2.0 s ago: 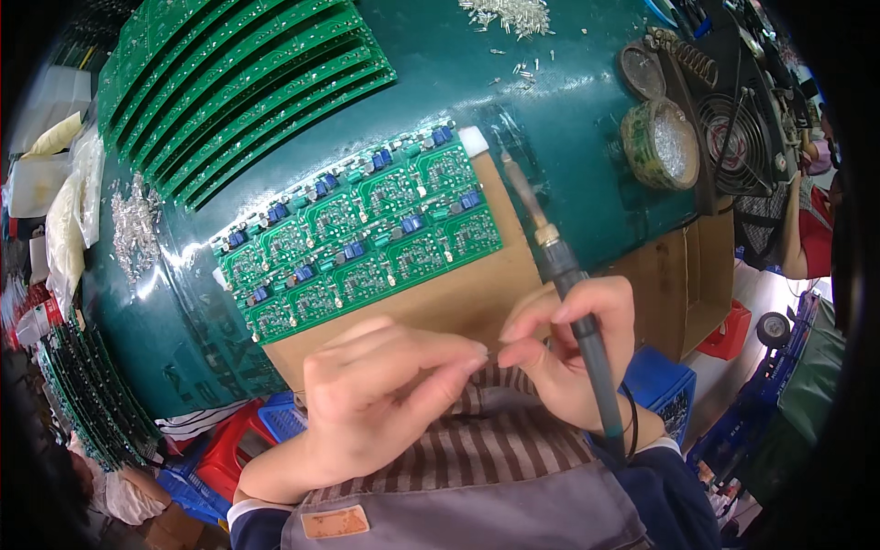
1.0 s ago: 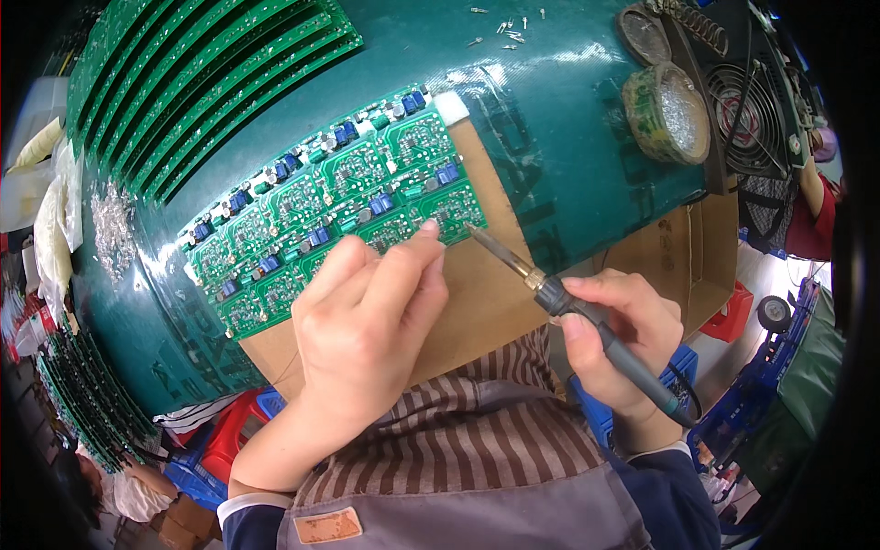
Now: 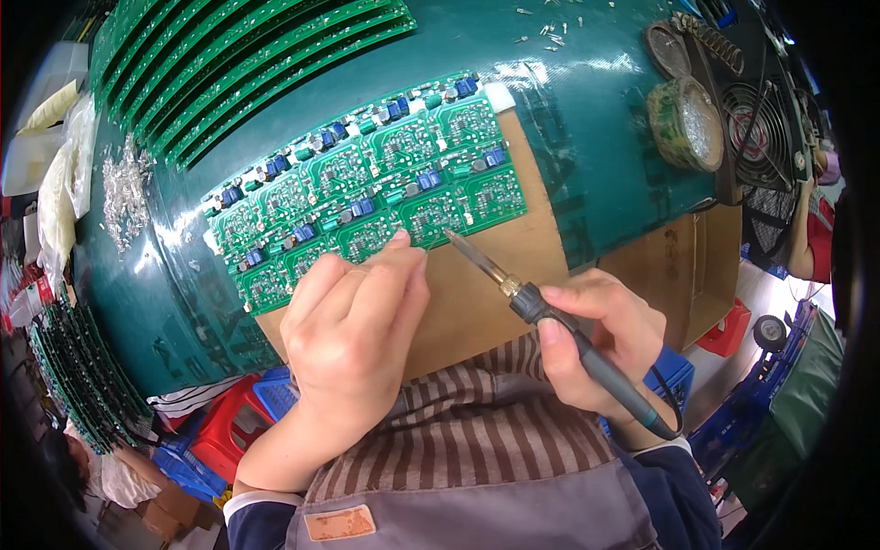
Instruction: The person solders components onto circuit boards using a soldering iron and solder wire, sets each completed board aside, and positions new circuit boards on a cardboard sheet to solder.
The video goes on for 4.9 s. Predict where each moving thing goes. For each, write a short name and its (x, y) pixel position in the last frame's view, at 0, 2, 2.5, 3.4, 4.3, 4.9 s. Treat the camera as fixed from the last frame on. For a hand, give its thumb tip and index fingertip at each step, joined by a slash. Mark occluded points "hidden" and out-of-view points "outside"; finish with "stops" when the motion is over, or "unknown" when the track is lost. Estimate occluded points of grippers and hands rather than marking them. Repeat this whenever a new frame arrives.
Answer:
soldering iron: (543, 316) (410, 361) (403, 368) (414, 361) (354, 314) (312, 318)
thin solder wire: (430, 249) (328, 288) hidden hidden hidden hidden
left hand: (404, 269)/(412, 255) (313, 305)/(309, 298) (285, 319)/(278, 312) (278, 327)/(275, 311) (243, 270)/(227, 265) (250, 272)/(237, 257)
right hand: (537, 322)/(547, 294) (414, 363)/(413, 342) (407, 376)/(404, 353) (413, 367)/(420, 346) (355, 316)/(352, 290) (318, 321)/(311, 295)

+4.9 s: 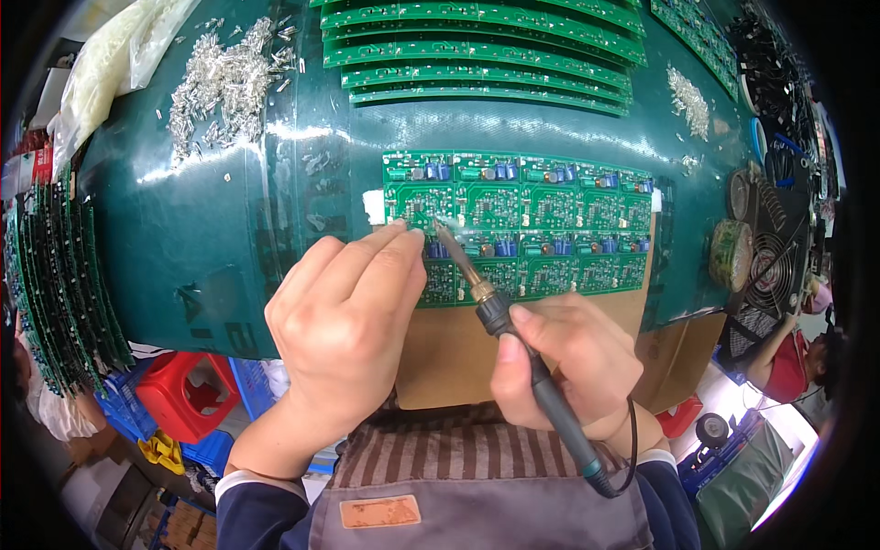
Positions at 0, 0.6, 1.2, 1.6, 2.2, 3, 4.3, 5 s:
soldering iron: (503, 330) (576, 321) (598, 322) (618, 317) (631, 316) (644, 310) (671, 308) (728, 309)
left hand: (398, 254)/(406, 236) (455, 251)/(465, 242) (469, 247)/(488, 228) (502, 252)/(525, 233) (508, 251)/(533, 233) (553, 254)/(576, 235) (598, 244)/(615, 233) (595, 264)/(604, 257)
right hand: (503, 333)/(518, 309) (572, 324)/(591, 305) (593, 328)/(612, 311) (612, 322)/(630, 305) (626, 321)/(644, 304) (639, 314)/(657, 296) (667, 309)/(680, 295) (719, 279)/(730, 263)

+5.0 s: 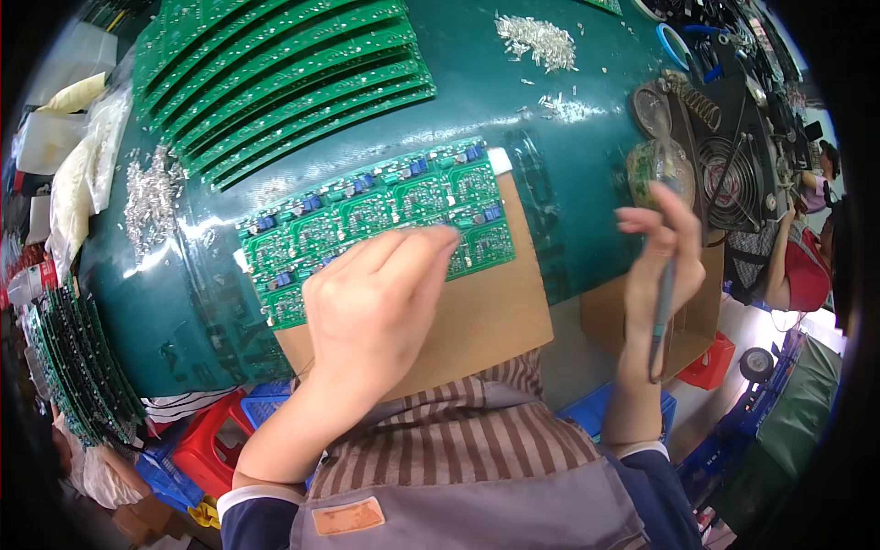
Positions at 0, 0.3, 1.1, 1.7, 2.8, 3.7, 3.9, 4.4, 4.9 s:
soldering iron: (668, 247) (385, 213) outside outside outside (550, 176) (576, 240) (582, 242) (593, 230)
green circuit board panel: (374, 224) (368, 236) outside stops
green circuit board panel: hidden outside outside hidden hidden (353, 260) (401, 277) (427, 263) (440, 212)
brown cardboard sheet: (461, 309) (406, 325) (383, 256) outside outside (405, 332) (441, 342) (465, 328) (477, 281)
left hand: (439, 252)/(440, 243) (323, 401)/(315, 349) (226, 270)/(213, 242) (96, 121)/(114, 109) (170, 40)/(166, 49) (247, 333)/(233, 334) (310, 354)/(305, 356) (339, 350)/(341, 344) (371, 373)/(350, 295)
right hand: (641, 217)/(653, 193) (414, 300)/(369, 225) (569, 14)/outside outside outside (515, 250)/(550, 214) (547, 280)/(568, 272) (579, 299)/(582, 280) (600, 289)/(587, 249)

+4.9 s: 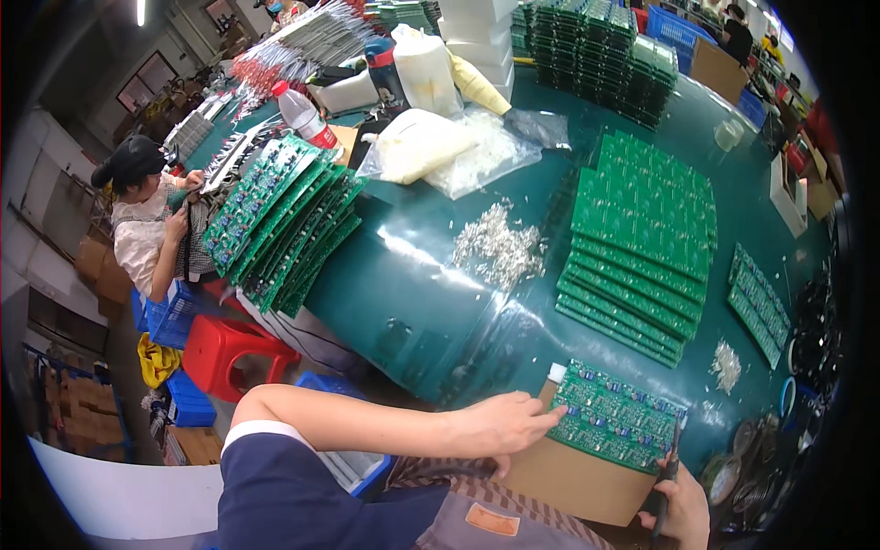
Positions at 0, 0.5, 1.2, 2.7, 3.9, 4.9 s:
soldering iron: (668, 481) (683, 473) (628, 485) (682, 481) (687, 526) (662, 482)
thin solder wire: hidden hidden (598, 476) (663, 432) hidden (643, 427)
left hand: (497, 468)/(539, 419) (533, 437)/(548, 415) (566, 476)/(586, 472) (645, 427)/(655, 428) (640, 422)/(645, 412) (628, 423)/(635, 423)
right hand: (641, 518)/(660, 488) (666, 492)/(676, 479) (576, 486)/(612, 495) (681, 479)/(688, 473) (688, 514)/(703, 515) (662, 476)/(670, 470)

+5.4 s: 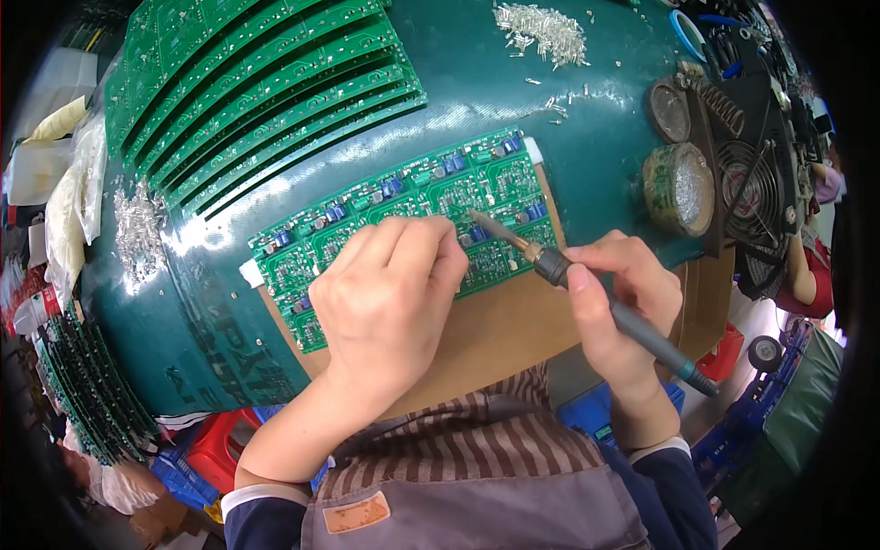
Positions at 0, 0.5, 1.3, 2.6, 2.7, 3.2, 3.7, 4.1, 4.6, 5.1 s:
soldering iron: (575, 279) (572, 284) (506, 311) (575, 330) (692, 316) (489, 343) (397, 343) (391, 347) (429, 394) (416, 405)
thin solder wire: (461, 223) (441, 230) (411, 242) hidden hidden hidden (309, 285) (313, 283) (316, 334) (335, 337)
left hand: (436, 238)/(437, 239) (435, 245)/(439, 243) (387, 264)/(392, 252) (332, 284)/(334, 272) (311, 287)/(310, 277) (294, 310)/(286, 306) (297, 302)/(292, 296) (300, 304)/(297, 294) (306, 353)/(298, 344) (322, 352)/(320, 344)
right hand: (566, 271)/(570, 255) (563, 277)/(576, 256) (496, 306)/(508, 289) (584, 328)/(594, 309) (702, 312)/(702, 297) (492, 349)/(498, 327) (394, 338)/(395, 327) (389, 341)/(388, 328) (431, 388)/(427, 373) (417, 398)/(413, 388)

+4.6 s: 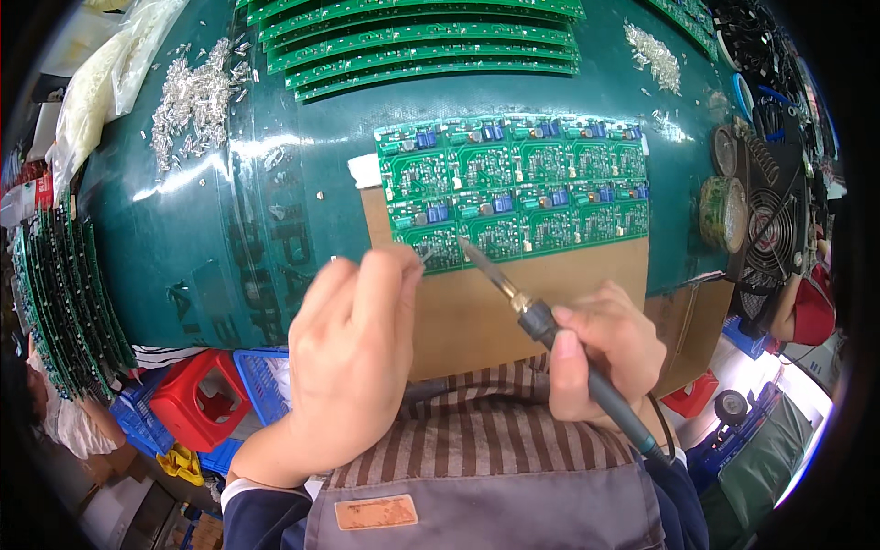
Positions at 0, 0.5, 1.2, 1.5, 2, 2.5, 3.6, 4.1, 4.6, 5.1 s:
soldering iron: (553, 335) (524, 351) (584, 341) (575, 340) (623, 329) (625, 326) (716, 303) (650, 311) (652, 311) (672, 313)
thin solder wire: (429, 257) (436, 268) (493, 262) (495, 258) (543, 255) (547, 248) hidden (589, 244) (585, 246) (472, 304)
left hand: (403, 280)/(407, 265) (410, 285)/(419, 273) (456, 283)/(470, 264) (458, 284)/(476, 263) (517, 277)/(530, 262) (512, 265)/(530, 249) (579, 185)/(608, 156) (556, 251)/(578, 238) (558, 258)/(577, 245) (553, 274)/(586, 232)
right hand: (551, 330)/(559, 311) (522, 345)/(528, 331) (580, 336)/(593, 321) (570, 339)/(580, 325) (621, 324)/(633, 311) (621, 325)/(633, 313) (718, 295)/(723, 286) (644, 311)/(658, 296) (647, 309)/(657, 294) (669, 311)/(679, 297)

